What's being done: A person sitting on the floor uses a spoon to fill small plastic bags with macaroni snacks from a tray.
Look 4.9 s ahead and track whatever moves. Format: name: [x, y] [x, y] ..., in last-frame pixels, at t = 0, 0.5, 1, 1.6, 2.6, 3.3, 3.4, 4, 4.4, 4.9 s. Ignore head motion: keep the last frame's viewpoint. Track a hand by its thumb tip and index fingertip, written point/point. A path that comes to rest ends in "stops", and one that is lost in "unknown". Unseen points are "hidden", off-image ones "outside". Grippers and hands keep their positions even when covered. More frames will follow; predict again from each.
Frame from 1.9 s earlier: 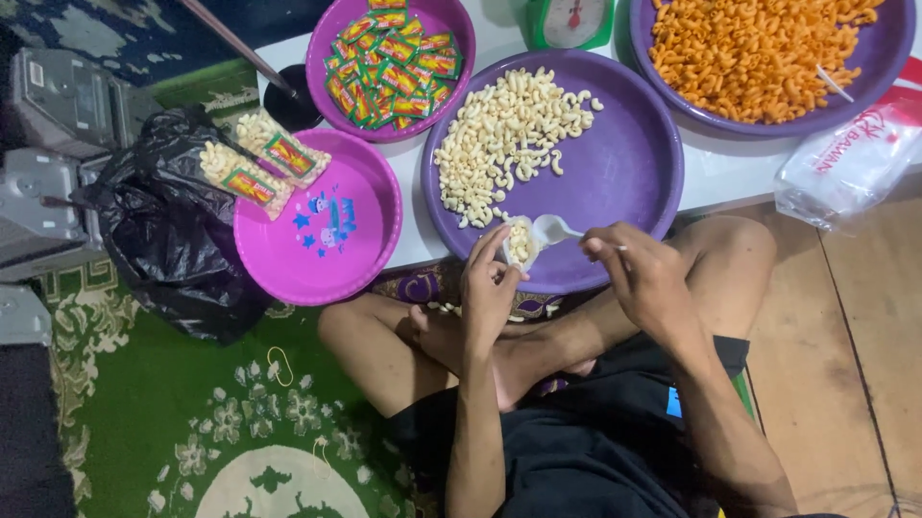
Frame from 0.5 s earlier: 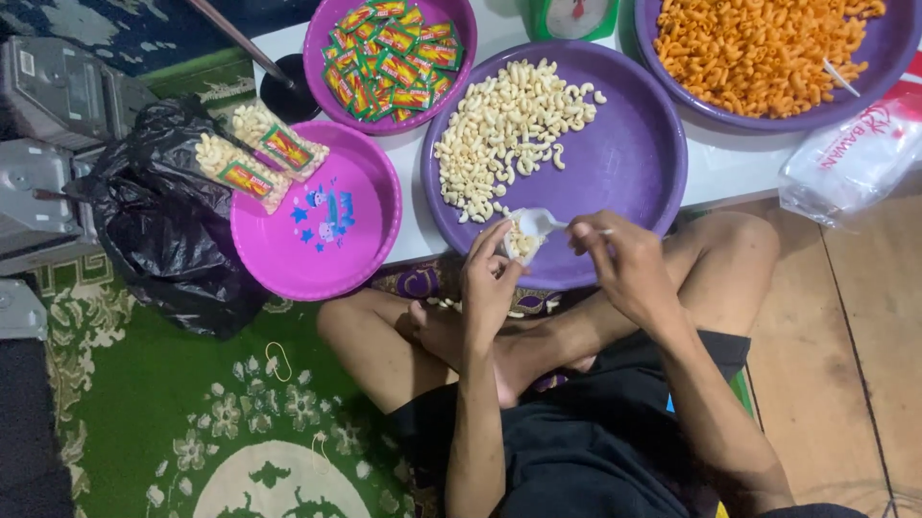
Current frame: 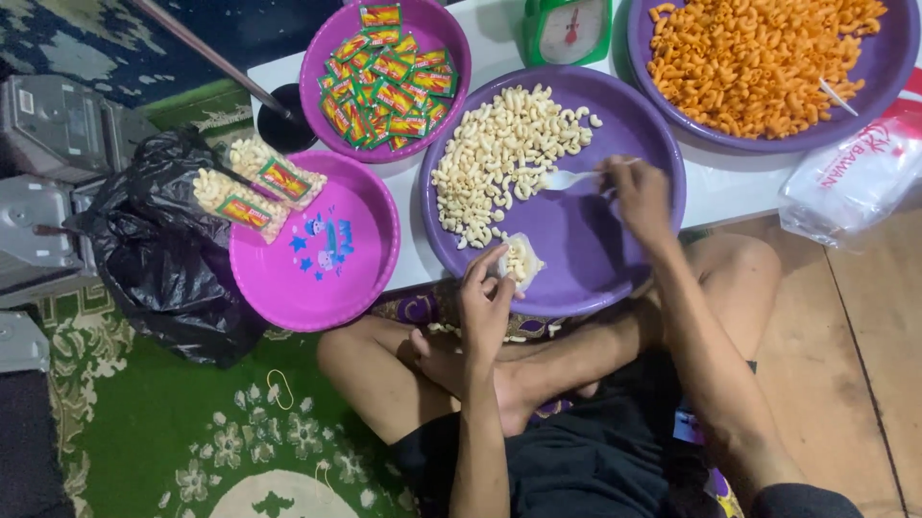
white plastic spoon: [585, 176] [560, 173] [583, 191] [551, 257] [557, 266] [610, 145] [581, 168] [584, 158] [587, 177] [551, 264]
right hand: [615, 158]/[603, 172] [592, 171]/[576, 169] [625, 186]/[604, 185] [571, 275]/[560, 267] [574, 264]/[573, 279] [629, 147]/[612, 146] [597, 160]/[581, 161] [617, 160]/[598, 160] [628, 173]/[607, 176] [571, 283]/[557, 275]

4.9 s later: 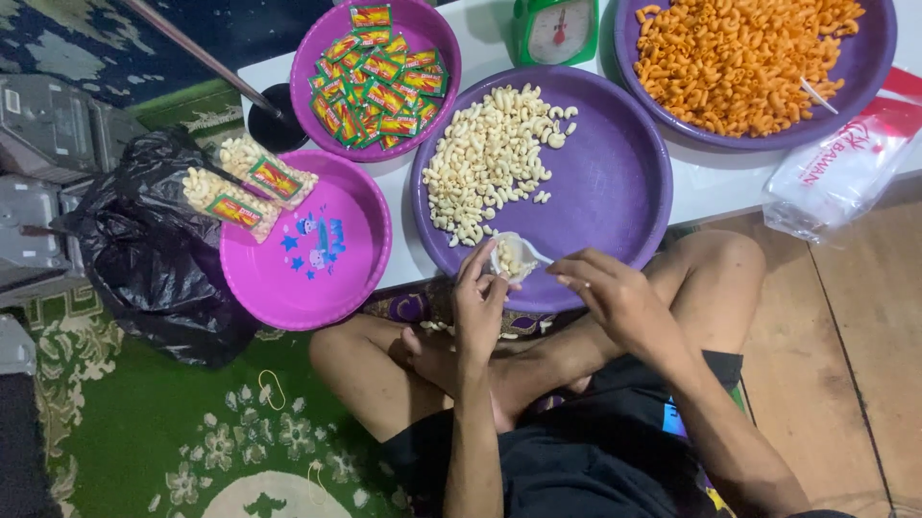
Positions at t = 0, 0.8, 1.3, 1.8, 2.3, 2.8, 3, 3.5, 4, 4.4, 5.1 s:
white plastic spoon: [545, 260] [556, 248] [567, 249] [538, 255] [551, 256] [587, 188] [538, 172] [565, 169] [579, 181] [580, 195] [556, 265]
right hand: [564, 279]/[550, 271] [579, 247]/[568, 258] [584, 249]/[577, 261] [544, 255]/[552, 263] [564, 255]/[569, 273] [618, 155]/[603, 185] [556, 156]/[543, 168] [602, 163]/[581, 167] [614, 176]/[596, 180] [621, 192]/[600, 197] [575, 274]/[564, 272]

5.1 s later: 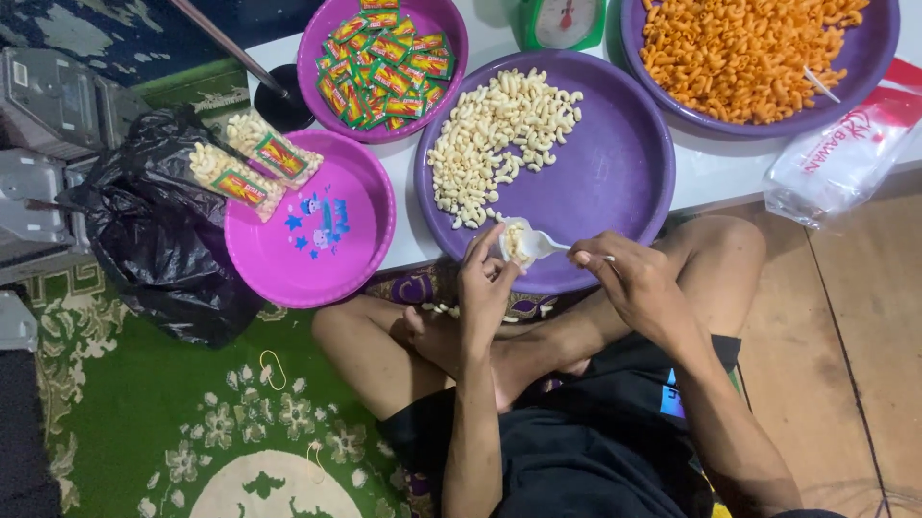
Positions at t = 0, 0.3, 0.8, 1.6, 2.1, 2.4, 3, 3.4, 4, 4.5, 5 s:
white plastic spoon: [562, 248] [557, 247] [559, 231] [558, 233] [553, 242] [593, 177] [533, 150] [569, 164] [589, 199] [609, 211] [596, 233]
right hand: [581, 257]/[569, 255] [577, 255]/[566, 251] [572, 240]/[566, 243] [578, 237]/[568, 244] [578, 239]/[569, 251] [641, 149]/[620, 177] [555, 145]/[541, 146] [602, 164]/[585, 162] [634, 187]/[609, 194] [625, 204]/[617, 207] [629, 230]/[616, 230]

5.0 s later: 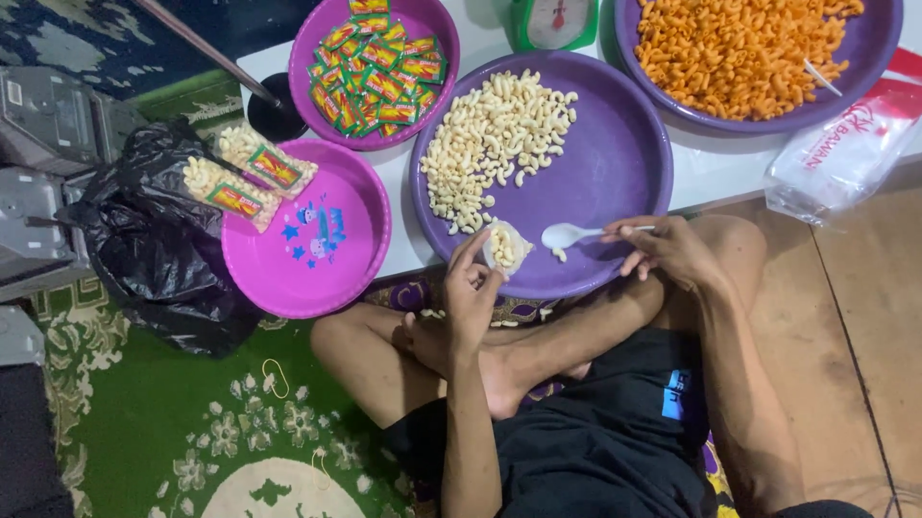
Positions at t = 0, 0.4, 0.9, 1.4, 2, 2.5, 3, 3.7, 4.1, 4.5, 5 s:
white plastic spoon: [594, 232] [605, 238] [598, 235] [557, 244] [551, 238] [540, 148] [572, 158] [582, 165] [566, 233] [555, 250] [560, 249]
right hand: [627, 228]/[614, 228] [639, 232]/[626, 234] [638, 228]/[621, 231] [581, 252]/[563, 245] [575, 228]/[563, 237] [562, 143]/[546, 145] [606, 160]/[590, 157] [616, 166]/[599, 162] [596, 235]/[578, 234] [574, 264]/[558, 255] [577, 261]/[569, 257]

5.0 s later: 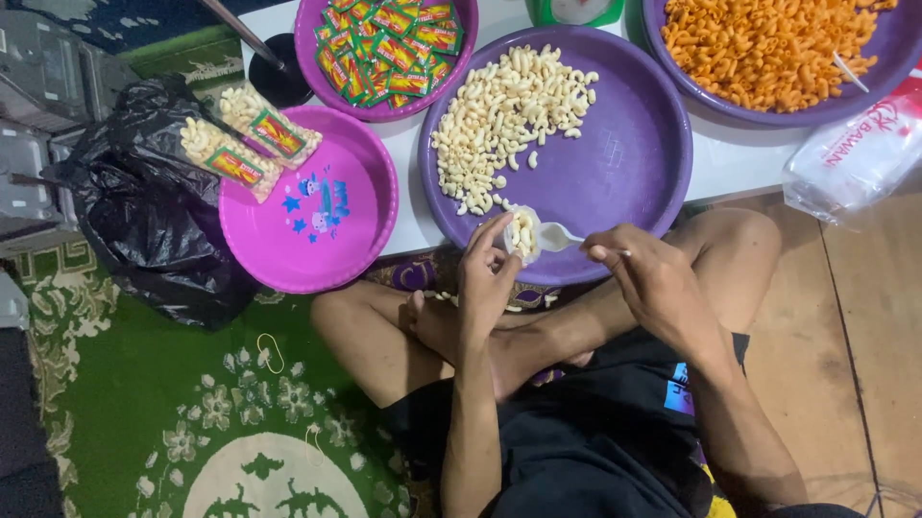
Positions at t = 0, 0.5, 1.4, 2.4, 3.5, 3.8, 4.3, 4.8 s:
white plastic spoon: [578, 240] [561, 240] [570, 220] [576, 233] [576, 221] [566, 228] [571, 237] [562, 242]
right hand: [596, 253]/[587, 249] [574, 246]/[579, 252] [595, 211]/[588, 229] [588, 232]/[592, 252] [588, 221]/[578, 231] [579, 228]/[570, 237] [590, 232]/[587, 246] [586, 236]/[577, 249]

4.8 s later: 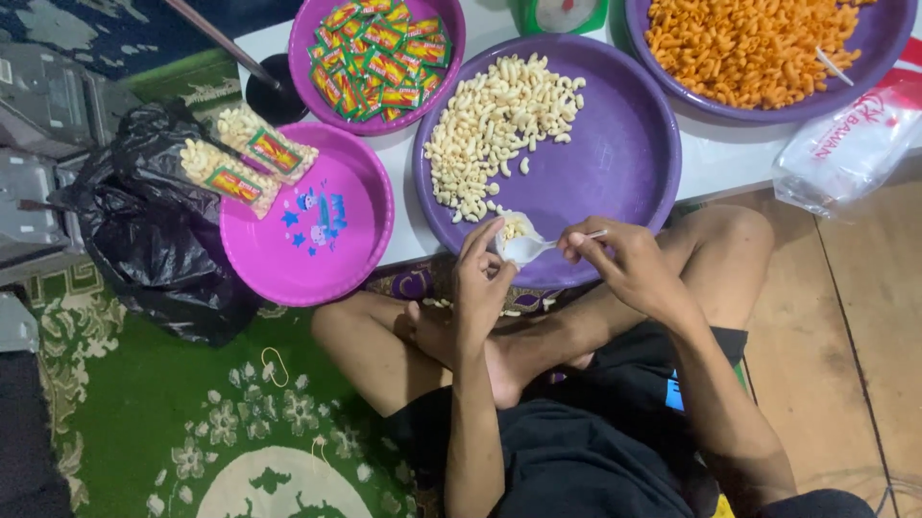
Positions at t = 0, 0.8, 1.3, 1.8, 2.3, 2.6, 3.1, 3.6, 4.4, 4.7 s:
white plastic spoon: [550, 245] [550, 238] [622, 199] stops
left hand: [511, 266]/[502, 218] [506, 261]/[503, 219] [500, 252]/[496, 216] [496, 246]/[493, 218] [497, 239]/[495, 212] [493, 242]/[495, 216] [499, 239]/[502, 237] [494, 237]/[500, 225] [495, 213]/[503, 201] [508, 229]/[507, 210]
right hand: [575, 238]/[567, 250] [576, 225]/[569, 242] [653, 192]/[639, 198] [643, 193]/[651, 188] [533, 233]/[542, 238] [545, 240]/[544, 218] [542, 229]/[542, 227] [552, 228]/[543, 224] [553, 210]/[544, 223] [553, 212]/[571, 244]

